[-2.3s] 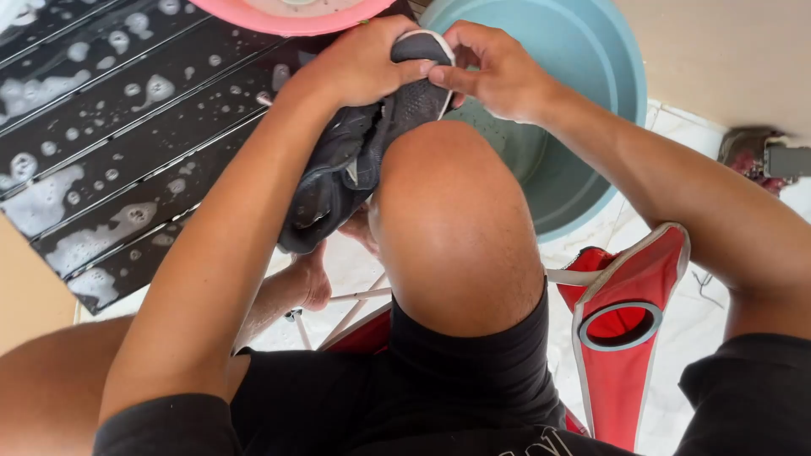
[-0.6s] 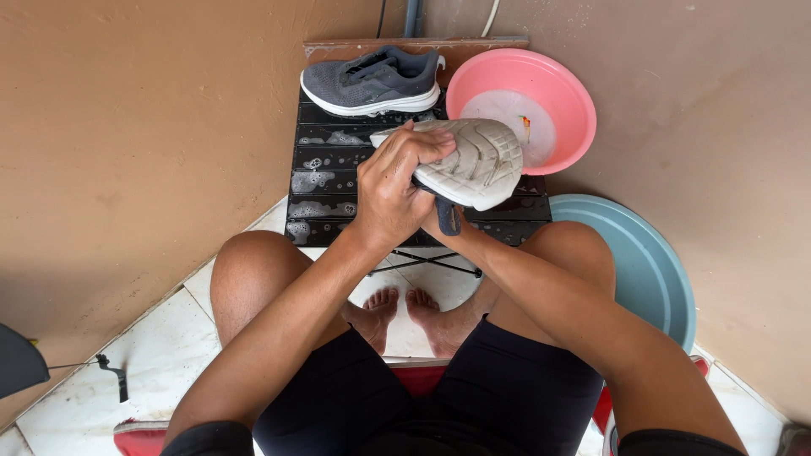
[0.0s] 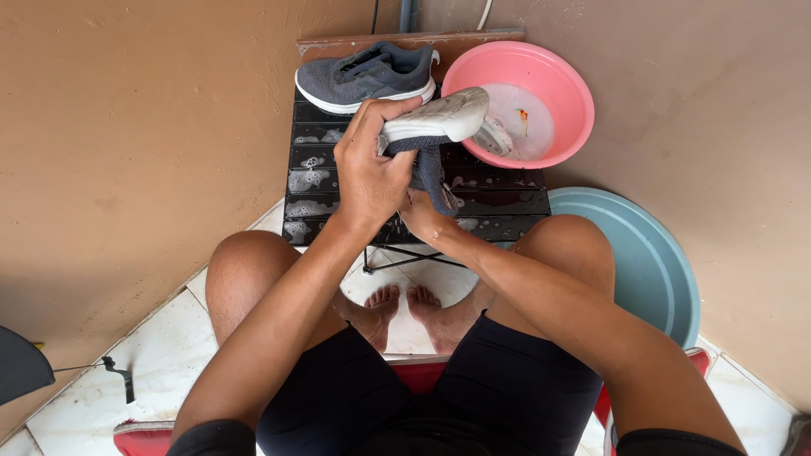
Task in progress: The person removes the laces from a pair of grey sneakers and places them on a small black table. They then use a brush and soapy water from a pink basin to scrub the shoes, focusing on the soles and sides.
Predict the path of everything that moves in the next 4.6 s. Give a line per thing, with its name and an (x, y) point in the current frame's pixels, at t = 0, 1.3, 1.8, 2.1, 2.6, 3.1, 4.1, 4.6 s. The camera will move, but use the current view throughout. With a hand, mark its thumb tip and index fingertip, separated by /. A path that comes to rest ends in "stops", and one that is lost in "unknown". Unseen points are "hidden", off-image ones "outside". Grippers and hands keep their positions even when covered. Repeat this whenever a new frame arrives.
grey sneaker: (431, 139) (426, 183) (422, 183) (425, 186) (424, 185) (421, 185) (426, 175) (426, 175)
grey sneaker: (365, 79) (365, 79) (365, 79) (365, 79) (365, 79) (365, 79) (365, 66) (365, 172)
left hand: (419, 125)/(416, 106) (444, 162)/(406, 148) (418, 195)/(393, 151) (410, 186)/(412, 121) (423, 175)/(410, 168) (425, 203)/(431, 197) (380, 94)/(375, 21) (336, 182)/(343, 179)
right hand: (399, 192)/(398, 196) (435, 208)/(445, 241) (428, 190)/(452, 190) (428, 187)/(436, 146) (457, 174)/(454, 154) (444, 177)/(433, 163) (395, 85)/(400, 77) (340, 223)/(346, 210)

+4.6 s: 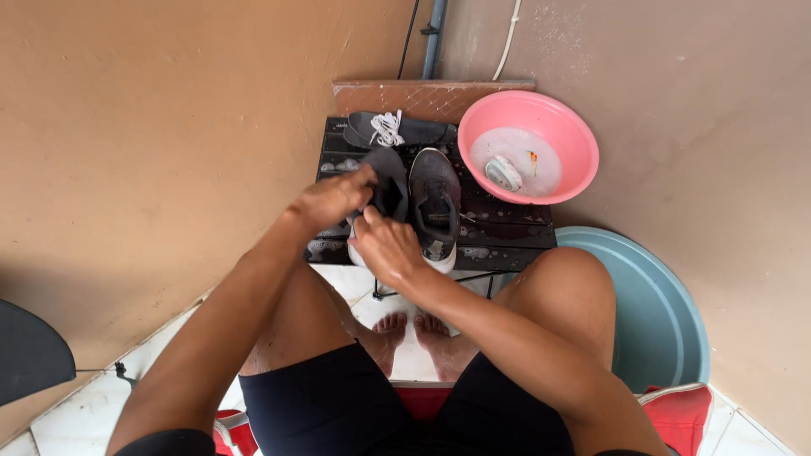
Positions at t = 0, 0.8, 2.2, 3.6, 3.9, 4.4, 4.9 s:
grey sneaker: (435, 205) (427, 202) (423, 211) (423, 211) (423, 211) (418, 198) (420, 204)
grey sneaker: (380, 196) (375, 201) (369, 183) stops
white shoelaces: (387, 128) (387, 128) (387, 128) (374, 108) (412, 124) (494, 221) (491, 231)
dark insole: (403, 130) (403, 130) (403, 130) (389, 109) (428, 127) (509, 219) (513, 226)
dark insole: hidden hidden hidden (383, 118) (423, 153) (508, 231) (503, 235)
left hand: (353, 204)/(359, 202) (379, 259)/(387, 239) (410, 195)/(401, 197) (353, 116)/(357, 129) (386, 125)/(373, 137) (420, 198)/(418, 188) (460, 240)/(465, 224)
right hand: (354, 241)/(361, 229) (415, 251)/(415, 238) (418, 139)/(416, 144) (384, 114)/(393, 110) (424, 134)/(430, 132) (512, 226)/(506, 217) (504, 228)/(503, 224)

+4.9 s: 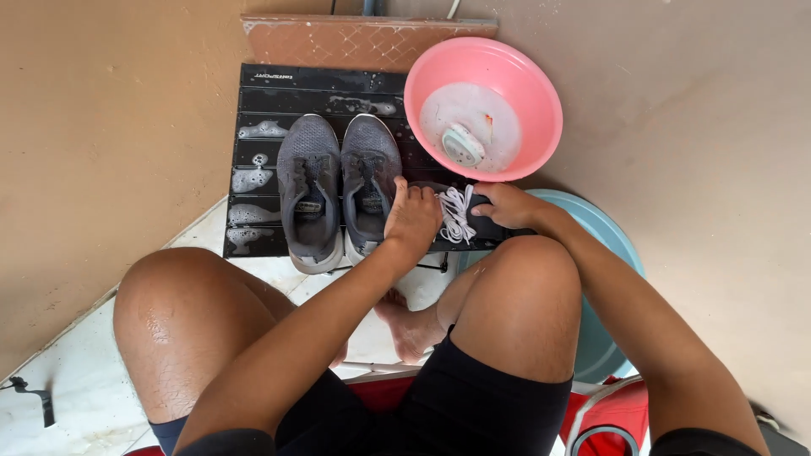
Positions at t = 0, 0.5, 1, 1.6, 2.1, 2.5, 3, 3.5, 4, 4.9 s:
grey sneaker: (371, 181) (371, 181) (367, 190) (357, 122) (343, 122) (321, 121) stops
grey sneaker: (310, 191) (310, 193) (304, 187) (336, 70) (334, 75) (320, 68) stops
white shoelaces: (455, 214) (462, 205) (462, 205) (462, 205) (462, 205) (462, 205) (414, 194) (368, 198) (366, 185) (283, 164)
dark insole: (479, 213) (470, 209) (470, 209) (470, 209) (470, 209) (470, 209) (427, 204) (366, 208) (370, 207) (366, 199)
dark insole: (468, 222) (463, 222) (463, 222) (463, 222) (463, 222) (463, 222) hidden hidden hidden (367, 214)
left hand: (421, 224)/(425, 206) (361, 209)/(332, 205) (339, 195)/(334, 192) (315, 83)/(311, 75) (310, 96)/(312, 90) (352, 121)/(347, 71) (403, 197)/(380, 188) (334, 200)/(320, 172) (366, 201)/(364, 169) (288, 176)/(252, 130)
right hand: (468, 210)/(467, 203) (471, 197)/(466, 196) (356, 192)/(368, 189) (321, 117)/(323, 129) (338, 160)/(340, 133) (422, 198)/(438, 193) (417, 217)/(428, 179) (384, 208)/(384, 185) (366, 196)/(362, 175) (372, 217)/(369, 173)

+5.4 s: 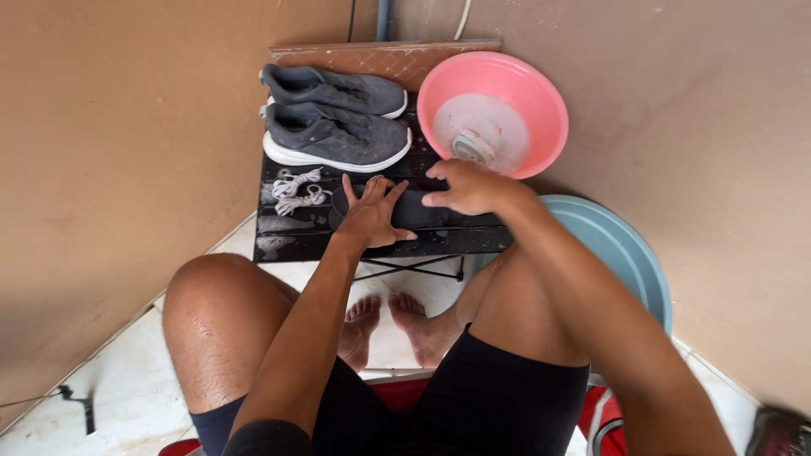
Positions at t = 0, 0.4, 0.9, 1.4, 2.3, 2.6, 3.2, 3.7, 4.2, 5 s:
small turquoise cup: hidden hidden hidden hidden hidden hidden hidden hidden (557, 248) (586, 247)
left hand: (415, 237)/(405, 183) (456, 235)/(450, 184) (426, 243)/(413, 194) (425, 248)/(409, 200) (428, 244)/(412, 200) (425, 245)/(412, 200) (424, 243)/(403, 196) (459, 247)/(441, 185) (504, 243)/(511, 229) (540, 271)/(514, 253)
right hand: (426, 200)/(431, 174) (499, 209)/(489, 206) (449, 223)/(435, 211) (428, 203)/(428, 192) (432, 176)/(428, 175) (430, 182)/(429, 178) (414, 227)/(415, 188) (455, 212)/(444, 193) (548, 306)/(549, 311) (570, 285)/(583, 266)

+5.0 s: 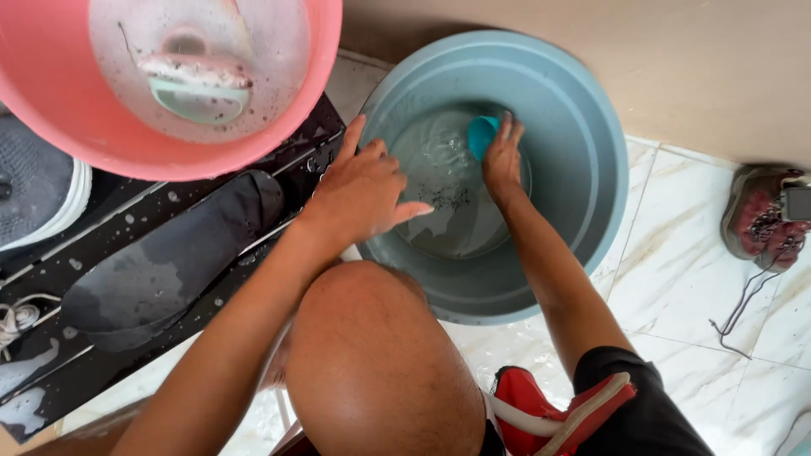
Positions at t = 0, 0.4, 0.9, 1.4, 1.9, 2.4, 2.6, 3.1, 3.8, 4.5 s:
dark insole: (171, 256) (171, 256) (171, 256) (171, 256) (146, 253) (179, 271) (142, 272) (28, 297) (45, 298) (45, 298)
dark insole: (177, 279) (177, 279) (177, 279) (177, 279) (177, 279) (177, 279) (177, 279) (177, 279) (191, 294) (201, 264)
small turquoise cup: (485, 137) (442, 133) (452, 157) (228, 295) (50, 366) (12, 429) outside outside outside outside
left hand: (429, 213)/(391, 189) (423, 213)/(406, 178) (449, 213)/(433, 191) (234, 272)/(172, 207) (167, 268)/(128, 235) (226, 280)/(146, 222) (161, 255)/(125, 251) (107, 259)/(75, 254) (204, 247)/(149, 195) (206, 270)/(212, 234)
right hand: (499, 150)/(509, 116) (444, 145)/(461, 120) (488, 133)/(488, 109) (368, 159)/(349, 107) (173, 237)/(166, 185) (155, 265)/(153, 187) (143, 290)/(145, 202) (136, 298)/(128, 218) (154, 258)/(149, 170) (120, 303)/(96, 199)

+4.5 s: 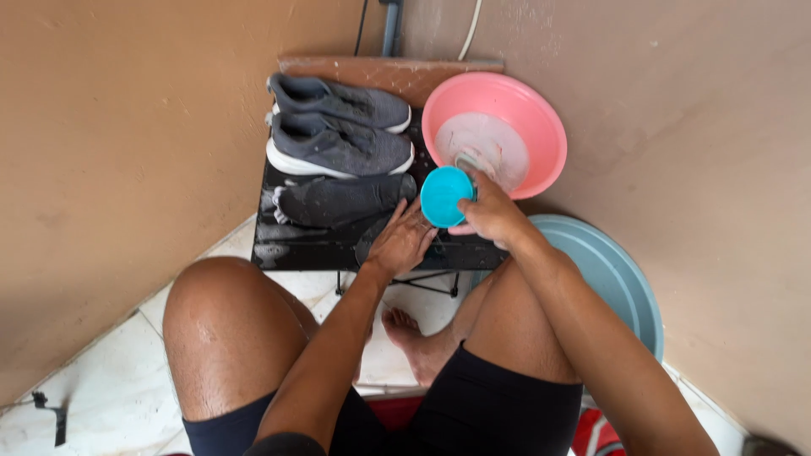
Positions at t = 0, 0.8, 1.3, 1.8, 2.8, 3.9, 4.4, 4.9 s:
dark insole: (412, 239) (412, 239) (412, 239) (412, 239) (412, 239) (412, 239) (410, 233) (389, 237)
small turquoise cup: (447, 196) (458, 184) (438, 184) (533, 188) (526, 326) hidden hidden hidden
pale green scrub brush: (474, 162) (474, 162) (474, 162) (474, 162) (474, 162) (460, 170) (450, 152) (420, 218)
left hand: (440, 228)/(440, 219) (428, 240)/(440, 223) (397, 215)/(400, 187) (465, 251)/(464, 220) (525, 275)/(539, 262) (334, 198)/(302, 170) (377, 245)/(352, 237) (361, 247)/(345, 244)
right hand: (460, 199)/(466, 166) (469, 204)/(474, 161) (435, 206)/(450, 157) (547, 182)/(549, 182) (517, 331)/(522, 327) (444, 174)/(459, 174) (442, 143)/(451, 140) (402, 218)/(416, 217)

